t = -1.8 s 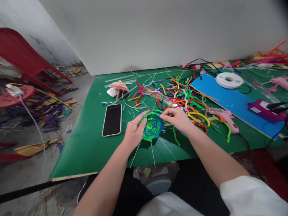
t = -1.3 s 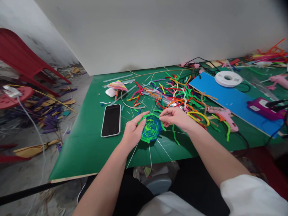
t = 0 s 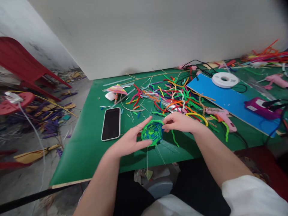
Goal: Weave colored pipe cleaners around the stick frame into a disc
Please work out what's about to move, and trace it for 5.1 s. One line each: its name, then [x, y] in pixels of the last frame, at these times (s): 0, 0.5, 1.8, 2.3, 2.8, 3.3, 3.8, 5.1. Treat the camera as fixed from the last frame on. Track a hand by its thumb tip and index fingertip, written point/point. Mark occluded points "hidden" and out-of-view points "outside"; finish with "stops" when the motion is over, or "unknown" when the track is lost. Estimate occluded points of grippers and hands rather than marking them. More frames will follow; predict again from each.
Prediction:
green and blue woven disc on stick frame: [152, 133] [153, 141] [150, 137] [150, 136] [150, 137] [149, 138] [150, 142] [149, 137]
left hand: [149, 143]/[150, 119] [154, 133]/[158, 125] [148, 126]/[149, 123] [147, 125]/[148, 123] [148, 126]/[148, 122] [147, 125]/[147, 123] [149, 128]/[150, 126] [146, 124]/[147, 123]
right hand: [164, 128]/[167, 132] [161, 130]/[165, 132] [155, 124]/[153, 123] [156, 123]/[156, 124] [156, 123]/[156, 125] [158, 125]/[154, 124] [157, 130]/[156, 127] [152, 124]/[151, 123]

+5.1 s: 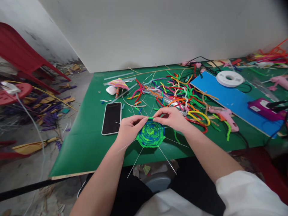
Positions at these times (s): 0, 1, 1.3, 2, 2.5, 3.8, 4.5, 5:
green and blue woven disc on stick frame: [151, 133] [151, 137] [154, 133] [152, 131] [159, 136] [151, 127] [146, 124] [138, 119]
long wavy green pipe cleaner: [176, 135] [176, 135] [176, 135] [176, 135] [176, 135] [176, 135] [174, 132] [167, 128]
left hand: [148, 120]/[149, 119] [150, 121]/[151, 121] [149, 121]/[150, 122] [147, 118]/[147, 118] [108, 106]/[138, 111] [146, 116]/[144, 117] [141, 115]/[141, 113] [132, 112]/[131, 108]
right hand: [154, 120]/[154, 119] [152, 122]/[152, 121] [154, 118]/[155, 119] [155, 118]/[154, 117] [159, 121]/[160, 122] [158, 121]/[153, 123] [177, 131]/[170, 130] [169, 120]/[168, 121]

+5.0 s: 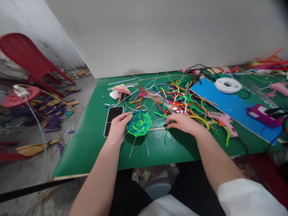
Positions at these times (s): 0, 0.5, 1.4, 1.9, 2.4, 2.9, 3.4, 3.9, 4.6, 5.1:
green and blue woven disc on stick frame: [139, 123] [128, 118] [136, 122] [139, 125] [141, 126] [141, 126] [124, 118] [133, 125] [151, 140] [150, 141]
long wavy green pipe cleaner: [166, 132] [165, 131] [163, 115] [151, 119] stops
left hand: [133, 115]/[132, 112] [123, 113]/[121, 110] [132, 116]/[130, 112] [137, 118]/[134, 114] [138, 118]/[136, 114] [138, 118]/[137, 114] [119, 112]/[116, 110] [129, 115]/[129, 112] [149, 128]/[150, 124] [149, 127]/[151, 126]
right hand: [168, 124]/[167, 125] [167, 127]/[165, 127] [163, 118]/[164, 119] [193, 108]/[195, 109] [196, 99]/[195, 101] [206, 95]/[205, 98] [170, 113]/[166, 113] [161, 119]/[159, 115] [153, 121]/[151, 120] [167, 89]/[167, 87]

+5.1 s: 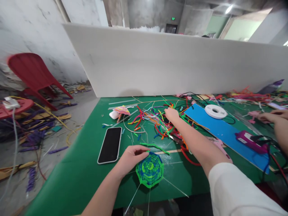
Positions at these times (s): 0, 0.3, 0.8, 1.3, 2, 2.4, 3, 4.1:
right hand: [165, 112]/[165, 111] [165, 109]/[166, 108] [175, 100]/[174, 100] [164, 113]/[165, 112] [155, 111]/[156, 110] [161, 106]/[161, 107] [158, 110]/[156, 108] [163, 135]/[161, 130]

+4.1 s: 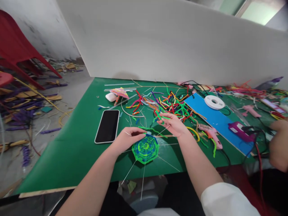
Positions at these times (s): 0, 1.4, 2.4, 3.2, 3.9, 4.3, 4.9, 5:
short green pipe cleaner: [160, 117] [162, 125] [152, 135] [157, 131] [151, 132] [151, 135] stops
right hand: [162, 119]/[160, 115] [164, 127]/[162, 128] [155, 134]/[154, 135] [163, 118]/[160, 115] [155, 133]/[150, 133] [158, 138]/[150, 134] [154, 135]/[150, 135] [154, 135]/[151, 135]

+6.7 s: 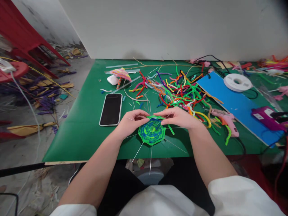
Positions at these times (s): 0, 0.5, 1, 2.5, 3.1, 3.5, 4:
green and blue woven disc on stick frame: [152, 130] [151, 130] [153, 130] [153, 132] [156, 136] stops
short green pipe cleaner: [164, 122] [162, 123] [165, 125] [165, 126] [169, 129] stops
left hand: [150, 120]/[149, 116] [150, 119]/[148, 117] [150, 120]/[147, 117] [150, 122]/[150, 118] [152, 124]/[150, 122] [152, 126]/[151, 125] [153, 128]/[152, 126]
right hand: [161, 125]/[154, 115] [155, 123]/[149, 115] [154, 118]/[153, 119] [154, 119]/[153, 120] [155, 124]/[155, 125] [154, 125]/[154, 126] [157, 128]/[155, 127]

